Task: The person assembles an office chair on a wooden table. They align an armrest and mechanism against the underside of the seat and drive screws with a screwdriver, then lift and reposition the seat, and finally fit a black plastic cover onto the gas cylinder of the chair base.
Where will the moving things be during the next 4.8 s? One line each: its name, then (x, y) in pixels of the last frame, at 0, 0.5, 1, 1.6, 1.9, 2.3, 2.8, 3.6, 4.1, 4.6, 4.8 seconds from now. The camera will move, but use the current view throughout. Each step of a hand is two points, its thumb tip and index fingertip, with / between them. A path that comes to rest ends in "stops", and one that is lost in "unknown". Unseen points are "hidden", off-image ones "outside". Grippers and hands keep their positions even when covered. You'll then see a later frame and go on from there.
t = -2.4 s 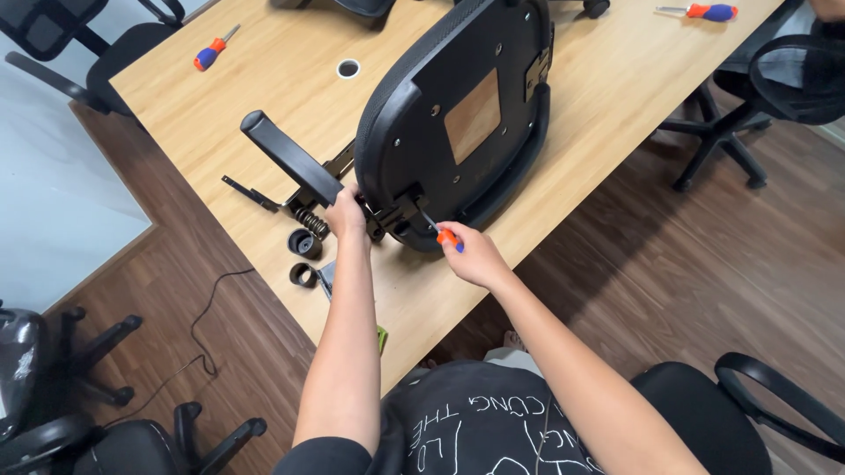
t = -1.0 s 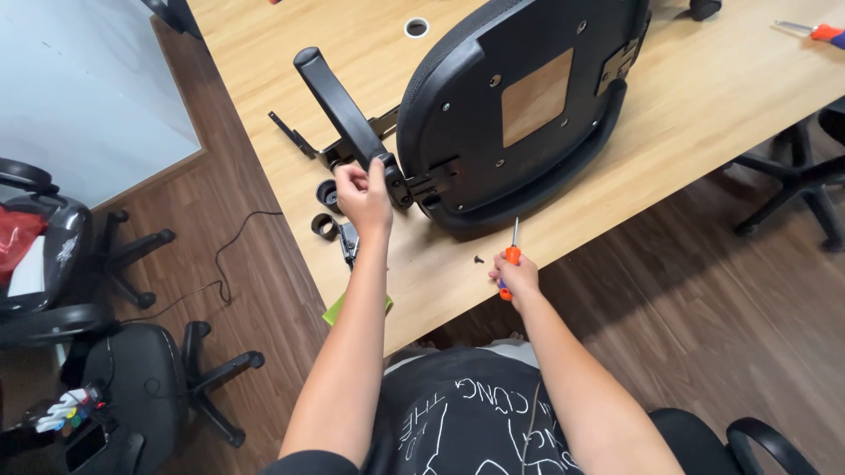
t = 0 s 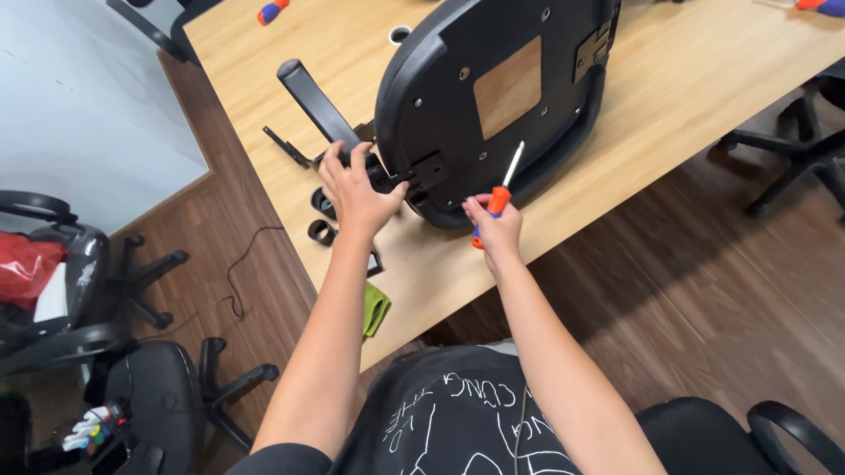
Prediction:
orange and blue screwdriver: (499, 198) (482, 177) (484, 168) (480, 163) (478, 159) (477, 164) (469, 189) (459, 198) (462, 194) stops
left hand: (403, 187)/(367, 147) (382, 148)/(387, 154) (381, 148)/(383, 154) (377, 149)/(378, 155) (377, 151)/(378, 157) (377, 144)/(380, 149) (362, 160)/(372, 176) (451, 170)/(460, 169) (452, 164)/(459, 167) stops
right hand: (470, 199)/(475, 198) (450, 180)/(460, 178) (451, 169)/(467, 172) (445, 170)/(465, 170) (443, 168)/(463, 163) (450, 164)/(458, 168) (454, 191)/(459, 200) (450, 203)/(460, 197) (457, 208)/(477, 196) (465, 204)/(484, 199) (468, 192)/(469, 209)

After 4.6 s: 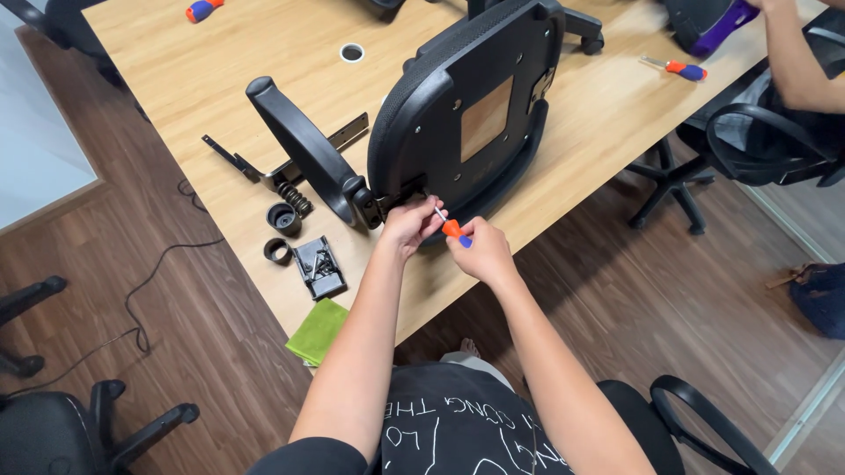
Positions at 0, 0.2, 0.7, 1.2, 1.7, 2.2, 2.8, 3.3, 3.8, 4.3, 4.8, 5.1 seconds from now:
right hand: (450, 240)/(466, 234) (454, 229)/(451, 245) (443, 245)/(468, 229) (447, 237)/(468, 230) (453, 232)/(466, 231) (453, 228)/(460, 233) (447, 227)/(462, 225) (448, 225)/(461, 229) (450, 228)/(462, 231) (443, 228)/(460, 235) (448, 236)/(466, 228) (444, 231)/(455, 243)

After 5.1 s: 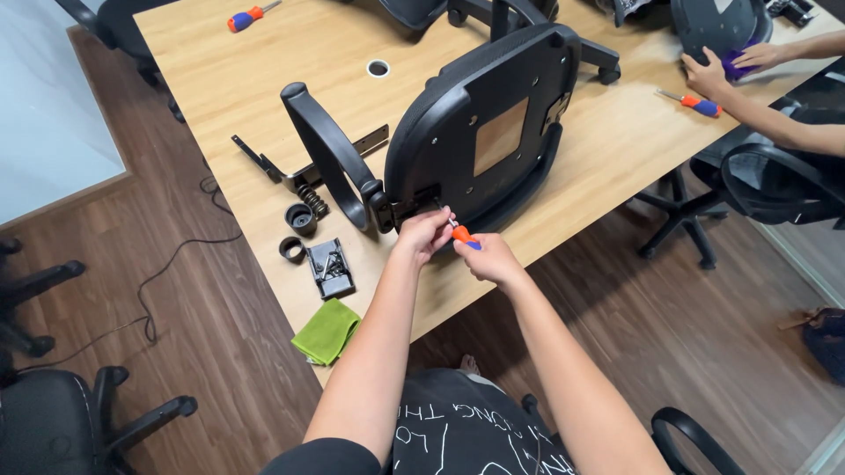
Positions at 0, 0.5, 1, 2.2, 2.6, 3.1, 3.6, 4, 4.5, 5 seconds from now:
orange and blue screwdriver: (459, 234) (458, 235) (459, 230) (460, 230) (459, 236) (444, 234) (439, 236) stops
black loop armrest: (330, 157) (330, 157) (330, 157) (330, 157) (330, 157) (324, 145) (324, 146) (320, 144) stops
left hand: (446, 208)/(450, 213) (443, 211)/(451, 214) (444, 206)/(450, 214) (448, 204)/(453, 213) (445, 211)/(446, 218) (392, 199)/(382, 152) (399, 206)/(389, 148) stops
right hand: (454, 243)/(463, 256) (454, 246)/(472, 242) (454, 231)/(459, 250) (456, 233)/(471, 245) (454, 235)/(467, 252) (442, 240)/(454, 244) (436, 243)/(449, 244) stops

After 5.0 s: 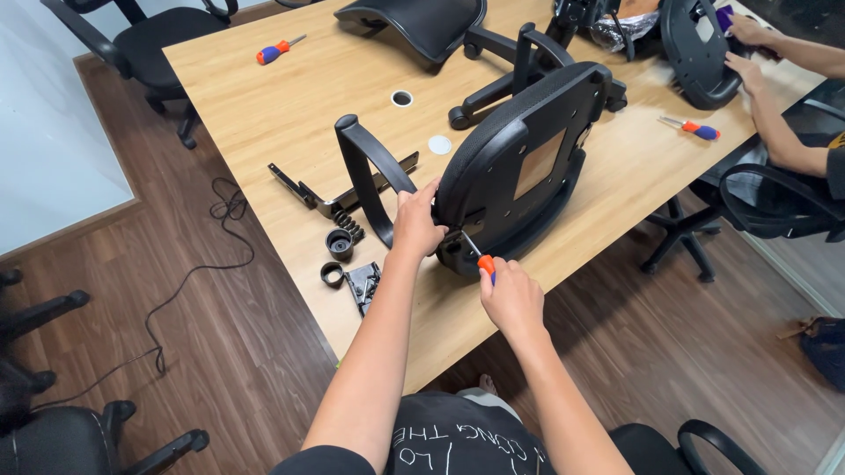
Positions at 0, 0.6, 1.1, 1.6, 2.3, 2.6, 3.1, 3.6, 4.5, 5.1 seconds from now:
right hand: (484, 271)/(495, 267) (483, 269)/(495, 265) (484, 275)/(505, 267) (485, 270)/(503, 265) (491, 252)/(480, 269) (478, 273)/(494, 269) (486, 251)/(478, 270) (479, 255)/(482, 273) (489, 252)/(482, 271) (486, 283)/(496, 288)

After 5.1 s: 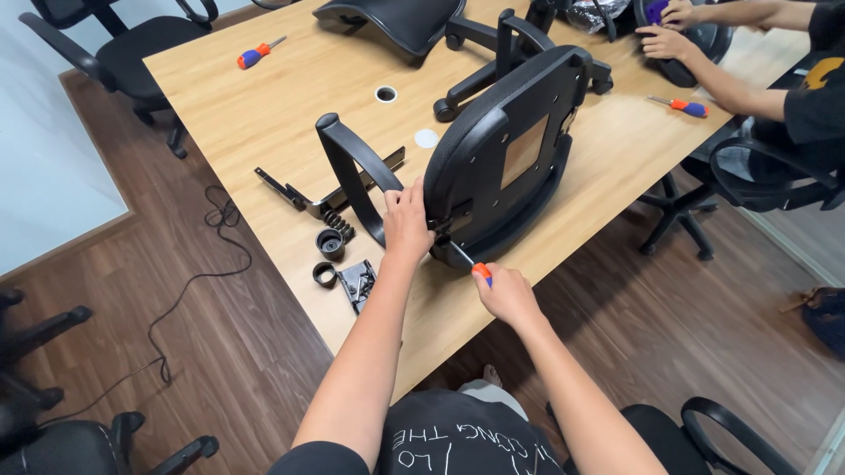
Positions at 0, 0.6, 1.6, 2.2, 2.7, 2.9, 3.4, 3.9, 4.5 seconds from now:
orange and blue screwdriver: (479, 269) (474, 267) (473, 269) (471, 269) (470, 267) (471, 264) (469, 263) (479, 263) (477, 249)
right hand: (475, 273)/(486, 278) (471, 270)/(481, 269) (464, 265)/(467, 279) (470, 258)/(468, 278) (465, 274)/(481, 277) (468, 260)/(469, 278) (463, 267)/(480, 274) (474, 264)/(487, 272) (471, 254)/(489, 259)

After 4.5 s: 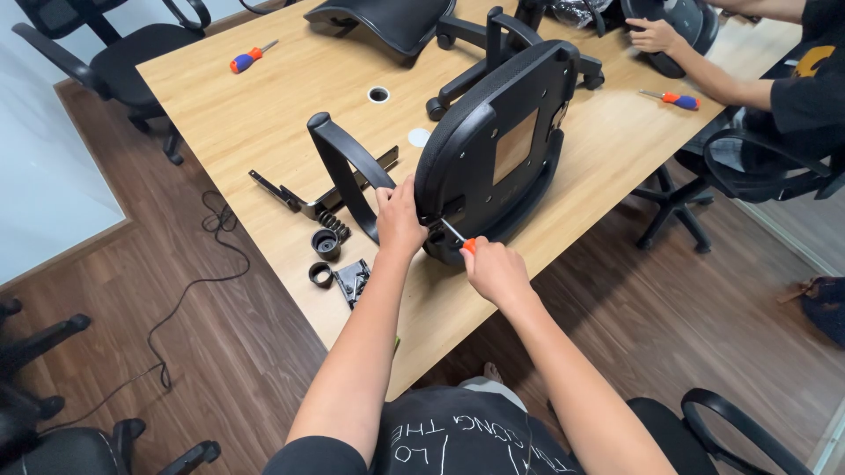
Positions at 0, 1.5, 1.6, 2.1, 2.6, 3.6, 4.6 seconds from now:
orange and blue screwdriver: (470, 245) (489, 243) (493, 242) (490, 241) (489, 240) (484, 239) (451, 249)
left hand: (420, 228)/(413, 175) (416, 226)/(413, 175) (417, 226)/(413, 175) (418, 227)/(412, 176) (421, 229)/(413, 176) (416, 228)/(410, 178) (394, 212)/(388, 208)
right hand: (464, 250)/(482, 255) (483, 247)/(497, 254) (487, 246)/(501, 249) (485, 244)/(500, 247) (484, 245)/(500, 245) (478, 245)/(497, 246) (449, 257)/(454, 241)

